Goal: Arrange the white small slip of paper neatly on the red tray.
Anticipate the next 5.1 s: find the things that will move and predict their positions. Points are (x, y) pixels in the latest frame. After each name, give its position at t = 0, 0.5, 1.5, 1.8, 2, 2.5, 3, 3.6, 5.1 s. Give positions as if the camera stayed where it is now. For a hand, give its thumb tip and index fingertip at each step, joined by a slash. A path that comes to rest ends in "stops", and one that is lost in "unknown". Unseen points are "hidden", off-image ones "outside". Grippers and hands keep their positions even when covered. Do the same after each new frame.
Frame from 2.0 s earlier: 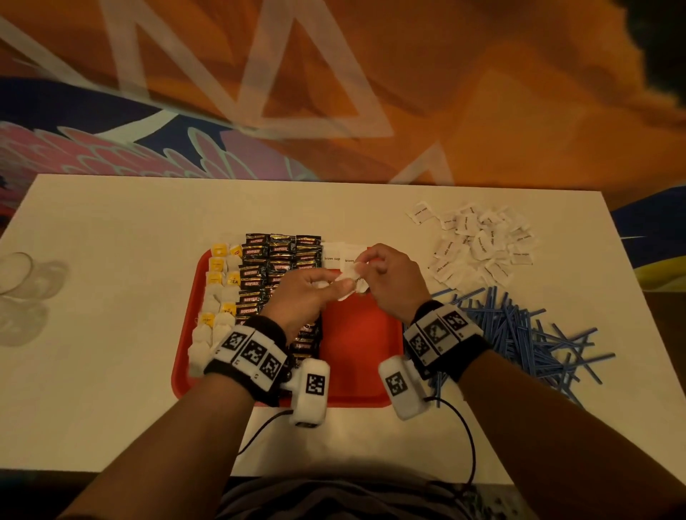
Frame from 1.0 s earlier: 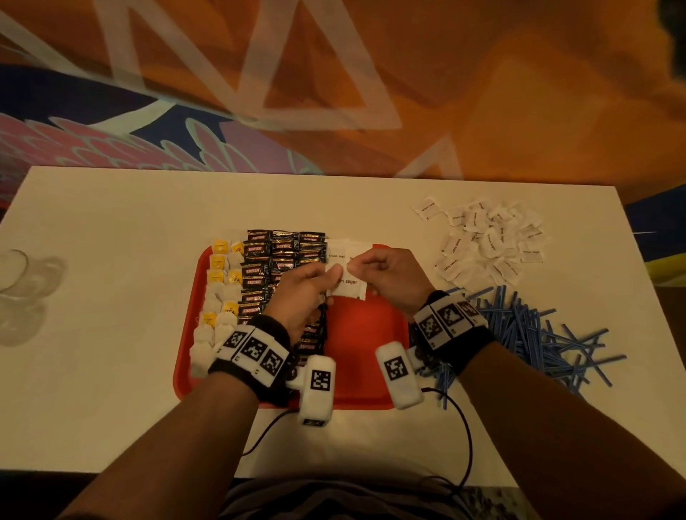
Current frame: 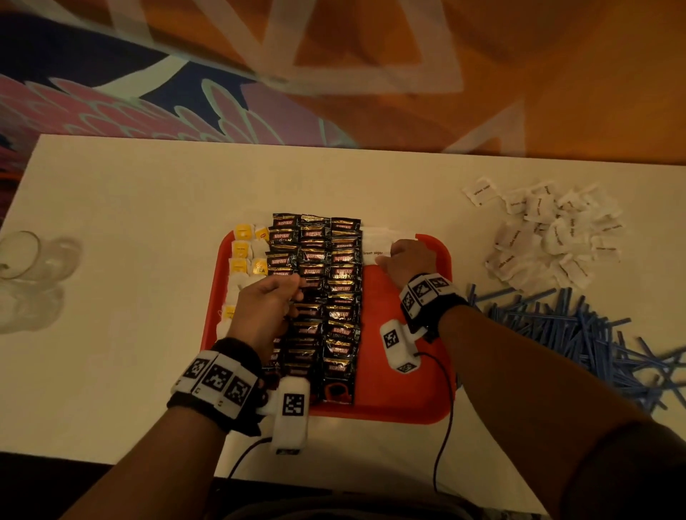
white sugar packet: hidden hidden (411, 309) (429, 310) (417, 311) (410, 302) (399, 294) (405, 258) (406, 254)
left hand: (295, 274)/(306, 282) (302, 294)/(314, 276) (402, 292)/(404, 290) (414, 311)/(409, 302) (404, 311)/(401, 289) (397, 312)/(397, 302) (376, 282)/(380, 282) (338, 271)/(346, 274) (357, 252)/(385, 265)
right hand: (377, 255)/(387, 261) (385, 252)/(401, 257) (413, 305)/(425, 297) (436, 276)/(443, 276) (418, 303)/(426, 292) (409, 308)/(415, 287) (422, 272)/(430, 272) (404, 261)/(410, 263) (376, 313)/(380, 313)

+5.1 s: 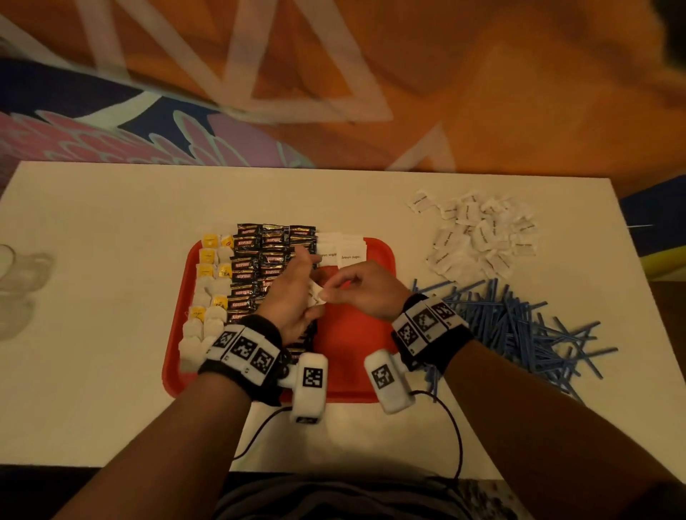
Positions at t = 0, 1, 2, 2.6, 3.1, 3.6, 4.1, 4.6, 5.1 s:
white sugar packet: (316, 293) (325, 288) (334, 265) stops
handful of white sugar packets: hidden hidden hidden hidden (446, 264) (469, 256) (460, 262) (444, 247) (380, 281)
left hand: (299, 242)/(327, 256) (317, 279)/(317, 279) (220, 284)/(232, 297) (198, 298)/(211, 310) (283, 288)/(287, 290) (462, 280)/(466, 258) (448, 264)/(455, 254) (441, 244)/(435, 246) (382, 268)/(403, 252)
right hand: (318, 294)/(321, 294) (330, 272)/(326, 275) (342, 268)/(348, 267) (337, 265)/(341, 262) (367, 291)/(365, 276) (479, 344)/(473, 337) (511, 355)/(509, 343) (492, 302)/(492, 299) (382, 275)/(380, 262)

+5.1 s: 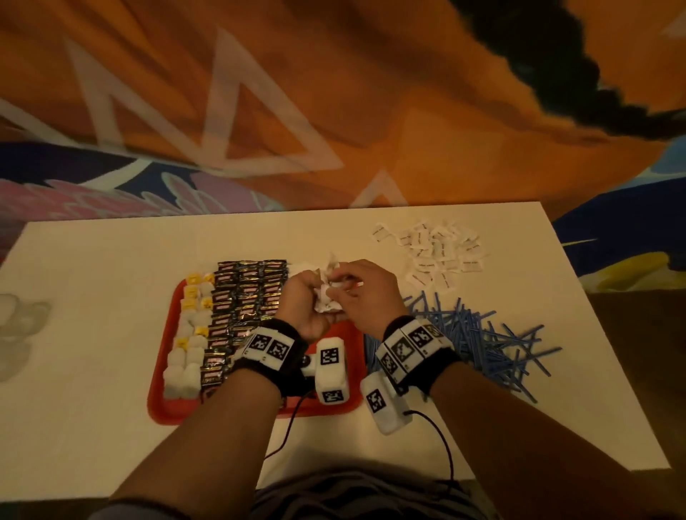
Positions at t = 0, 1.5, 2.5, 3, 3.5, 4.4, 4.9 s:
handful of white sugar packets: (325, 294) (277, 289) (236, 306) (230, 308) (268, 306) (271, 291) (271, 296)
left hand: (329, 285)/(346, 271) (304, 285)/(300, 281) (255, 295)/(260, 299) (250, 296)/(256, 305) (258, 265)/(285, 295) (298, 283)/(294, 281) (298, 288)/(297, 286)
right hand: (329, 290)/(328, 280) (318, 286)/(321, 277) (328, 288)/(330, 286) (319, 295)/(320, 285) (274, 292)/(280, 291) (326, 269)/(332, 262) (304, 278)/(307, 282)

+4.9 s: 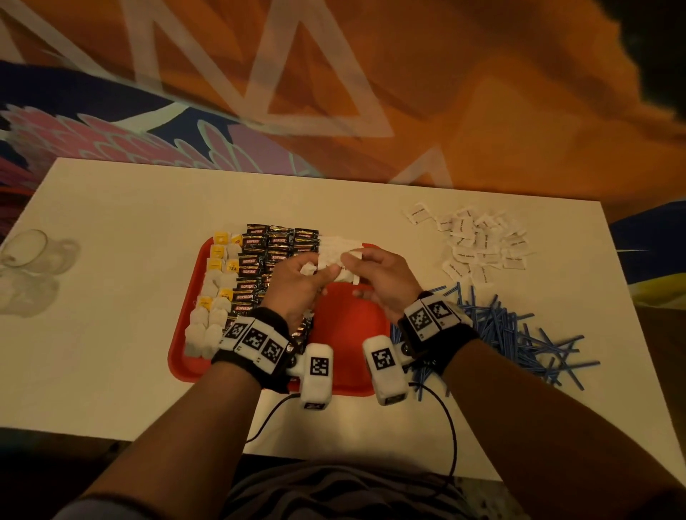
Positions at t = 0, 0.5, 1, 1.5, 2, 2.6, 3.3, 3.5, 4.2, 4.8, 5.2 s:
handful of white sugar packets: (308, 270) (287, 271) (241, 289) (239, 286) (295, 298) (308, 299) (324, 301) hidden hidden hidden (271, 311)
white sugar packet: (343, 266) (329, 272) (331, 269) (330, 268) hidden hidden hidden hidden (328, 269) stops
left hand: (336, 264)/(333, 262) (306, 255)/(309, 266) (260, 275)/(264, 287) (256, 272)/(264, 285) (295, 248)/(325, 289) (345, 269)/(344, 282) (341, 266)/(336, 266) (328, 259)/(328, 279) (276, 271)/(287, 287) (273, 274)/(282, 290) (267, 273)/(284, 291)
right hand: (344, 255)/(345, 259) (334, 280)/(336, 283) (335, 273)/(340, 276) (333, 272)/(348, 274) (306, 281)/(306, 275) (351, 265)/(358, 265) (361, 259)/(358, 263) (338, 279)/(344, 288) (352, 270)/(356, 278) (354, 270)/(369, 266) (350, 274)/(351, 264)

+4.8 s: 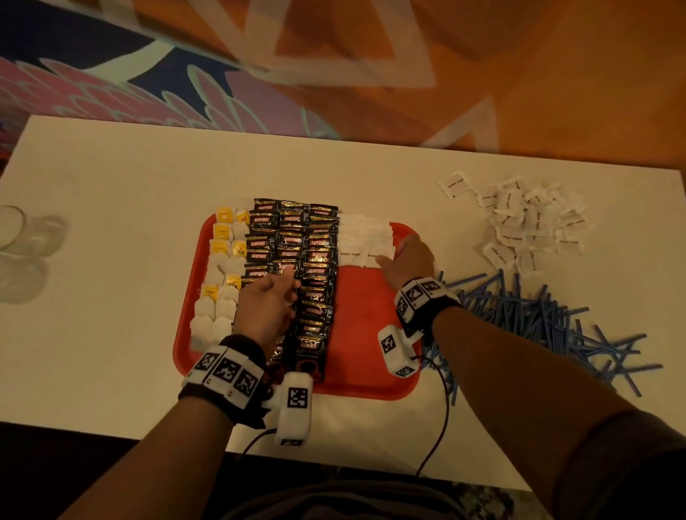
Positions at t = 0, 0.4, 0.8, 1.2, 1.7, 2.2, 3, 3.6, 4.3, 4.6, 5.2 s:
handful of white sugar packets: hidden (286, 310) (341, 310) (376, 320) hidden hidden hidden hidden (319, 313) (378, 297) hidden
white sugar packet: hidden hidden hidden hidden (415, 289) (397, 283) (360, 282) (352, 261) stops
left hand: (287, 266)/(299, 284) (280, 265)/(301, 286) (327, 240)/(374, 281) (407, 274)/(399, 281) (393, 266)/(392, 287) (375, 262)/(380, 280) (344, 250)/(349, 273) (282, 264)/(291, 279) (323, 275)/(329, 272) (375, 286)/(386, 263) (406, 275)/(424, 273)
right hand: (380, 255)/(397, 249) (376, 260)/(377, 248) (341, 284)/(342, 277) (396, 281)/(393, 281) (419, 266)/(423, 274) (393, 298)/(394, 279) (361, 292)/(365, 290) (361, 265)/(366, 264) (381, 273)/(392, 275) (403, 280)/(407, 281) (421, 274)/(422, 279)

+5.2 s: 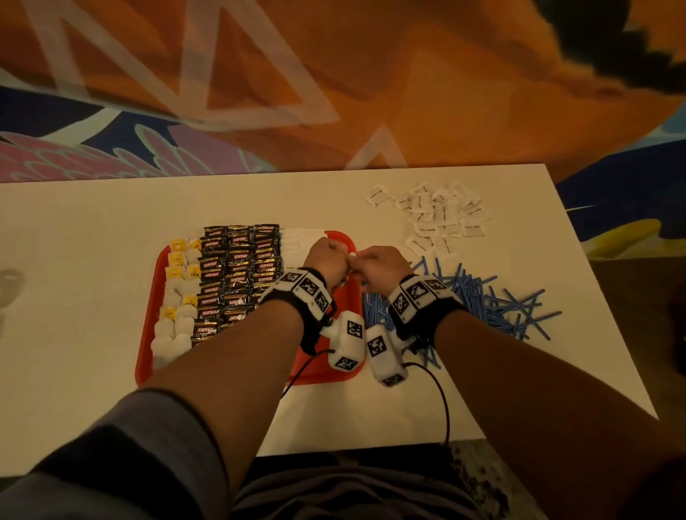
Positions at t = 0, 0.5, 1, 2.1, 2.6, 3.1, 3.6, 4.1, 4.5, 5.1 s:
white sugar packet: (352, 255) (337, 251) (322, 256) (320, 268) hidden hidden hidden hidden (312, 262) hidden
white sugar packet: hidden hidden hidden hidden (317, 255) (346, 244) (336, 251) (307, 264) (288, 285) (296, 273)
left hand: (334, 263)/(347, 257) (333, 261)/(328, 263) (318, 252)/(314, 258) (265, 255)/(271, 258) (307, 262)/(318, 239) (340, 248)/(341, 236) (329, 261)/(332, 255) (303, 274)/(304, 268) (264, 267)/(269, 275) (206, 280)/(212, 281)
right hand: (344, 259)/(347, 264) (338, 263)/(342, 255) (328, 246)/(329, 244) (321, 269)/(341, 264) (313, 259)/(322, 255) (358, 243)/(364, 240) (339, 252)/(341, 253) (313, 273)/(318, 277) (295, 288)/(303, 291) (301, 274)/(311, 272)

